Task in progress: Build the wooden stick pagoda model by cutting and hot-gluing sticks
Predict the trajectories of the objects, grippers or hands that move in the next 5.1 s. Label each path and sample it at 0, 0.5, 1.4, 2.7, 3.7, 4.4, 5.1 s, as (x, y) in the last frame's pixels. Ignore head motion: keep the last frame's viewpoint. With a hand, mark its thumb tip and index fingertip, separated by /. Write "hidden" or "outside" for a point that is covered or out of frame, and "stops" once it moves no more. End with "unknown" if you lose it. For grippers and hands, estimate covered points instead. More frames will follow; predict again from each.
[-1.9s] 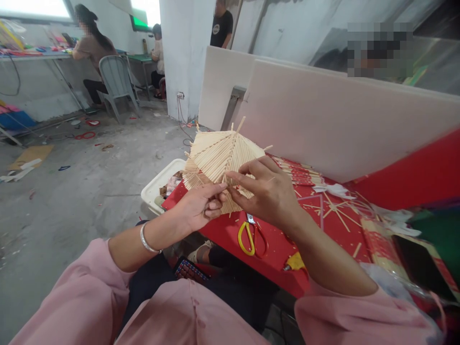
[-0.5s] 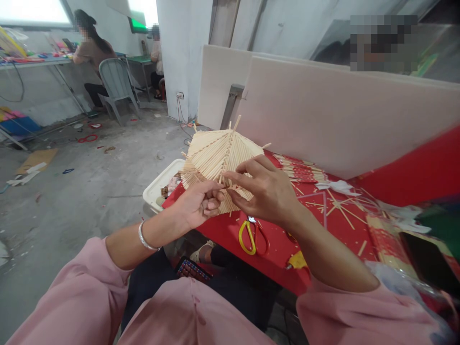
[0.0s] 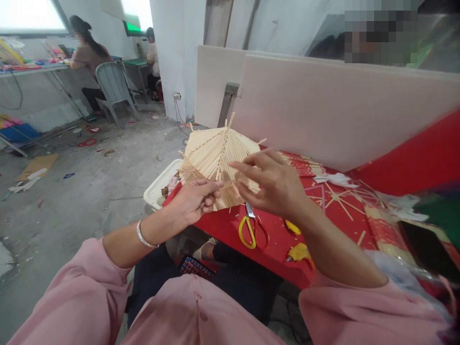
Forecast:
scissors with yellow and red handles: (251, 226) (251, 226) (251, 226) (267, 256) (268, 257) (263, 242) (252, 223)
yellow hot glue gun: (299, 253) (299, 253) (299, 253) (299, 253) (299, 253) (299, 253) (313, 254)
short wooden stick: (219, 179) (252, 231) (264, 218) (254, 225) (251, 224) (254, 224) (236, 216)
left hand: (226, 181)/(217, 188) (260, 239)/(248, 240) (266, 223)/(268, 224) (255, 227)/(256, 232) (255, 227)/(250, 235) (260, 228)/(253, 232) (241, 221)/(237, 219)
right hand: (239, 178)/(229, 164) (264, 194)/(267, 191) unknown

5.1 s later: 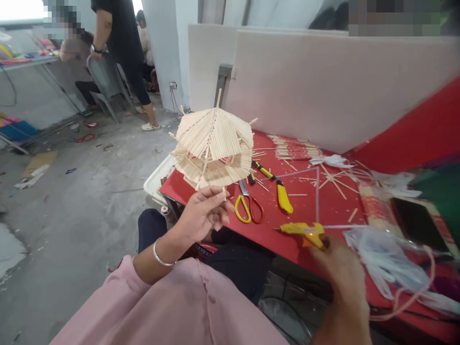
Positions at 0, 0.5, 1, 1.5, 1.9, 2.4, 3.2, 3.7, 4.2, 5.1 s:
yellow hot glue gun: (305, 232) (310, 198) (271, 129) (237, 126) stops
short wooden stick: (224, 191) (211, 187) (211, 164) (209, 159) stops
left hand: (227, 194)/(225, 194) (215, 188)/(211, 189) (215, 168)/(210, 168) (212, 166)/(208, 166) (212, 167)/(208, 165) (214, 166)/(209, 165) (213, 161)/(209, 160) stops
right hand: (311, 242)/(312, 238) (298, 211)/(305, 207) (262, 149)/(281, 140) (251, 140)/(257, 127) (252, 141)/(257, 130) (251, 140)/(256, 125) (252, 140)/(260, 135) (254, 142)/(257, 130) (254, 141)/(260, 136) (256, 142)/(261, 137)

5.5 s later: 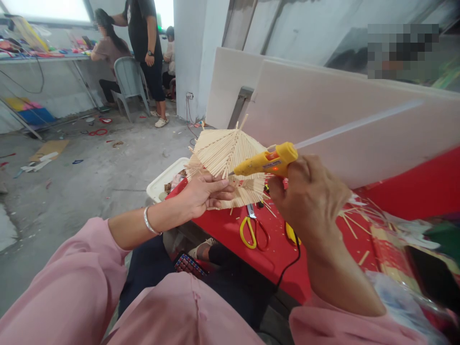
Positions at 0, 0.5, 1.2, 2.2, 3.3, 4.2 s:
yellow hot glue gun: (270, 161) (270, 158) (267, 156) (298, 163) (356, 202) (342, 263)
left hand: (230, 181)/(229, 183) (227, 184)/(229, 185) (229, 184)/(229, 185) (217, 187)/(216, 191) (249, 243)/(254, 250) (278, 271)/(272, 274)
right hand: (276, 171)/(281, 167) (274, 169)/(280, 161) (274, 168)/(276, 155) (283, 174)/(291, 166) (290, 195)/(304, 199) (311, 275)/(315, 275)

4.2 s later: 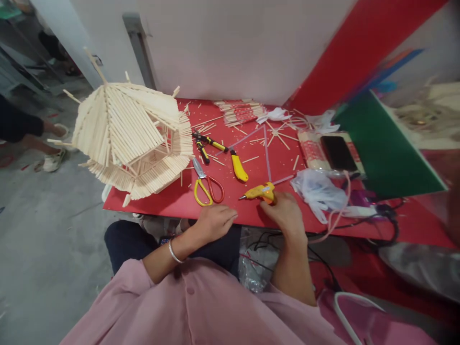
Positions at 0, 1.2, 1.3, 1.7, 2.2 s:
yellow hot glue gun: (262, 193) (242, 199) stops
left hand: (234, 215)/(233, 218) (206, 198)/(208, 198) (206, 198)/(210, 198) (215, 204)/(217, 205) (191, 193)/(190, 198)
right hand: (262, 200)/(267, 197) (205, 159)/(208, 155) (207, 158)/(208, 154) (188, 185)/(188, 181) (188, 188)/(187, 187)

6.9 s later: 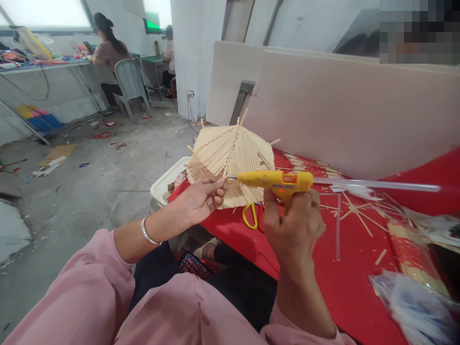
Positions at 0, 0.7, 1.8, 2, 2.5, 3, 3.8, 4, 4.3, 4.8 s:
yellow hot glue gun: (279, 182) (275, 179) (277, 175) stops
right hand: (264, 191)/(279, 192) (262, 188)/(278, 185) (263, 185)/(285, 177) (267, 185)/(281, 177) (270, 186)/(278, 179) (274, 186)/(280, 179) (276, 189)/(280, 180) (276, 188)/(282, 182) (275, 186)/(281, 178) (274, 185)/(281, 178)

